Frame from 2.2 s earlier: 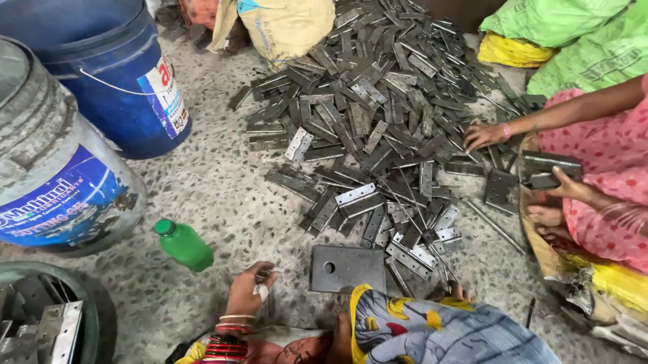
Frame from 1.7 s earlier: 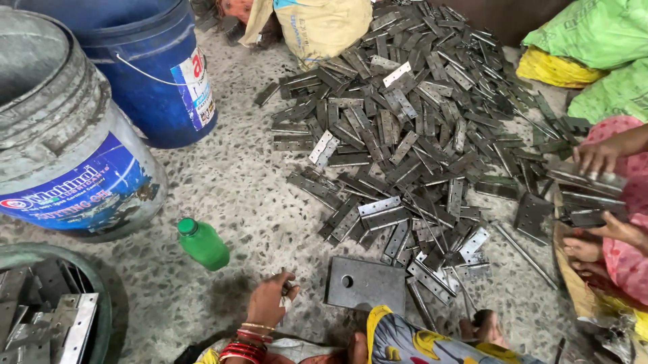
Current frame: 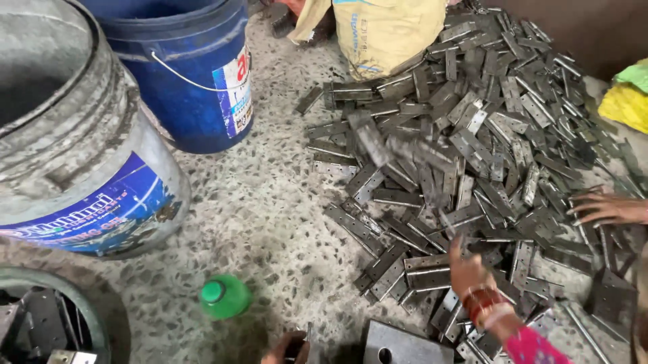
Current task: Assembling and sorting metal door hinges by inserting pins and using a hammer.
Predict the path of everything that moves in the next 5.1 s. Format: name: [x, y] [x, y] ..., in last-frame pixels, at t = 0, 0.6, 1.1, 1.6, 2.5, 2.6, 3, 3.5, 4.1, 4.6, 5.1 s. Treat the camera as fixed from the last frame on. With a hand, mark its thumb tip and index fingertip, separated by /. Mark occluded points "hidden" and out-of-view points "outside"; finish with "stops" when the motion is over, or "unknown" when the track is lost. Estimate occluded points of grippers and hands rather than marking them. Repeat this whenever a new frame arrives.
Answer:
long hooked metal rod: [435, 207] [442, 166] [435, 233] [437, 243] [439, 261] [445, 297] [425, 228] [398, 212] [428, 321] [415, 220] [399, 313]
left hand: [303, 346]/[302, 338] [313, 349]/[309, 339] [315, 343]/[312, 334] [314, 350]/[310, 339] [317, 354]/[311, 340] [315, 352]/[310, 339] [320, 351]/[314, 339] [321, 347]/[316, 336] stops
right hand: [460, 264]/[461, 234] [456, 200]/[454, 178] [464, 306]/[459, 266] unknown

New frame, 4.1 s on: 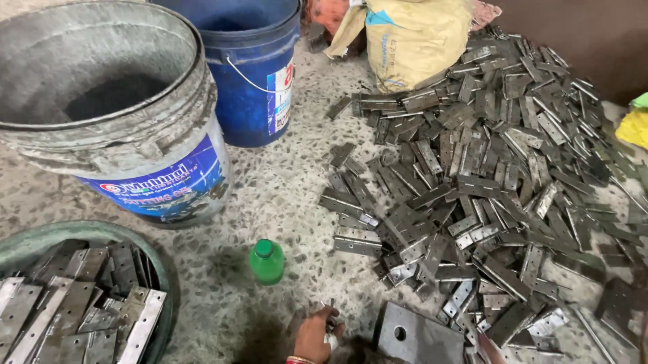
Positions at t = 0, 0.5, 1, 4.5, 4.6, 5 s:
long hooked metal rod: [446, 298] [440, 210] [428, 289] hidden hidden [511, 305]
left hand: [341, 325]/[334, 314] [339, 324]/[332, 312] [339, 322]/[333, 310] [349, 310]/[343, 297] [354, 306]/[349, 295] [368, 305]/[367, 302]
right hand: [478, 321]/[479, 289] [463, 271]/[457, 241] [471, 351]/[476, 318] unknown

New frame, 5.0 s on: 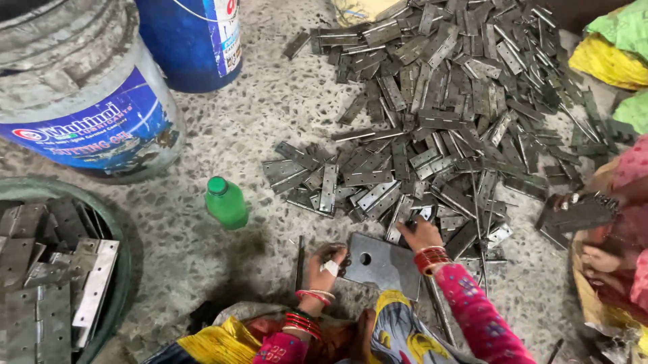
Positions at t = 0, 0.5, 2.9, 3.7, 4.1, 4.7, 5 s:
stack of metal hinges: [400, 218] [405, 220] [335, 252] [330, 252] [339, 260] [334, 269] [338, 264]
left hand: [344, 250]/[344, 247] [350, 255]/[348, 250] [353, 265]/[351, 266] [340, 250]/[333, 252] [336, 243]/[328, 245] [338, 256]/[336, 253] [340, 257]/[341, 252]
right hand: [400, 226]/[418, 222] [404, 219]/[413, 220] [394, 263]/[402, 245] [338, 200]/[355, 189] [358, 203]/[365, 197] [372, 243]/[382, 230] [385, 215]/[419, 211]

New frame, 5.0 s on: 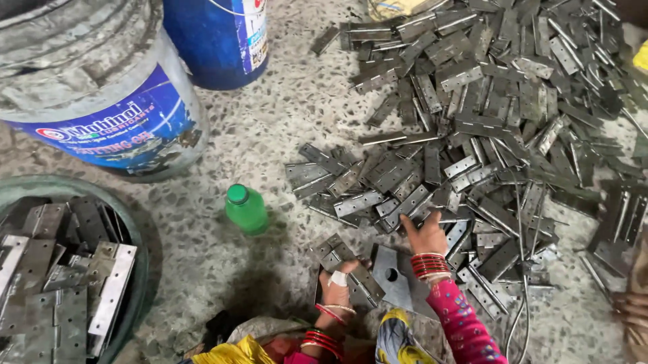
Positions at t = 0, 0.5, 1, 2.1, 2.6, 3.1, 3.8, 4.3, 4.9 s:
stack of metal hinges: [349, 269] [347, 267] [350, 267] [350, 264] [349, 262] [349, 261] [346, 262] [360, 259] [373, 271]
left hand: [352, 262]/[353, 257] [346, 254]/[349, 251] [356, 260]/[353, 254] [352, 255]/[352, 247] [343, 251]/[351, 251] [350, 254]/[351, 250] [340, 245]/[347, 243] [352, 251]/[355, 243] [364, 254]/[376, 251]
right hand: [401, 219]/[437, 217] [411, 234]/[415, 234] [373, 202]/[391, 178] [411, 224]/[407, 201] [401, 223]/[402, 219] [367, 208]/[360, 188] [365, 217]/[370, 211] [388, 253]/[387, 256] [406, 263]/[399, 256]

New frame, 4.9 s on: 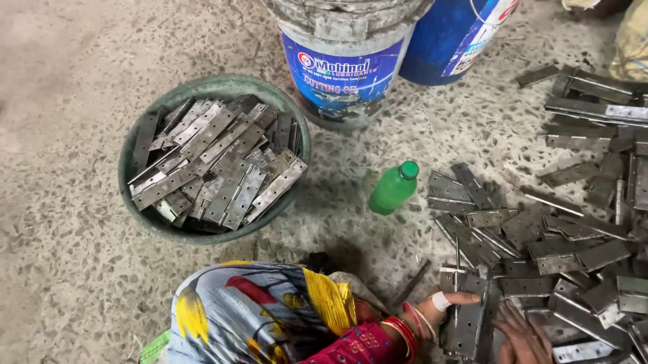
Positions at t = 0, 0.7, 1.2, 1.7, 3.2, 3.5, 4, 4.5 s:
steel hammer: hidden hidden outside outside [573, 347] outside outside outside
stack of metal hinges: [468, 311] [466, 291] [538, 334] [534, 328] [508, 317] [514, 330] [512, 340] [520, 346]
left hand: [470, 290]/[481, 297] [482, 301]/[480, 290] [540, 354]/[537, 312] [538, 350]/[536, 310] [517, 342]/[514, 309] [522, 352]/[520, 319] [519, 360]/[519, 328] [525, 362]/[524, 332]
right hand: [502, 330]/[498, 319] [508, 362]/[538, 351] outside outside outside outside outside outside

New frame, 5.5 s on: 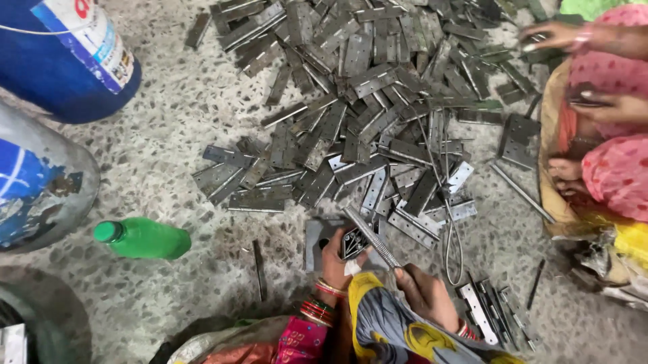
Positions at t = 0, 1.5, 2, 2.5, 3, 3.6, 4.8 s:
steel hammer: [373, 238] hidden hidden [405, 267] stops
stack of metal hinges: [355, 243] [277, 229] outside hidden hidden hidden hidden
small bunch of metal hinges: hidden hidden hidden hidden [369, 160] [313, 236] [329, 259]
single metal hinge: [413, 224] [413, 224] [413, 224] [413, 224] [413, 224] [413, 224] [427, 219]
left hand: [369, 255]/[356, 234] [270, 226]/[268, 206] outside [229, 237]/[237, 224] [286, 236]/[289, 229] [292, 232]/[302, 228] [326, 251]/[337, 245]

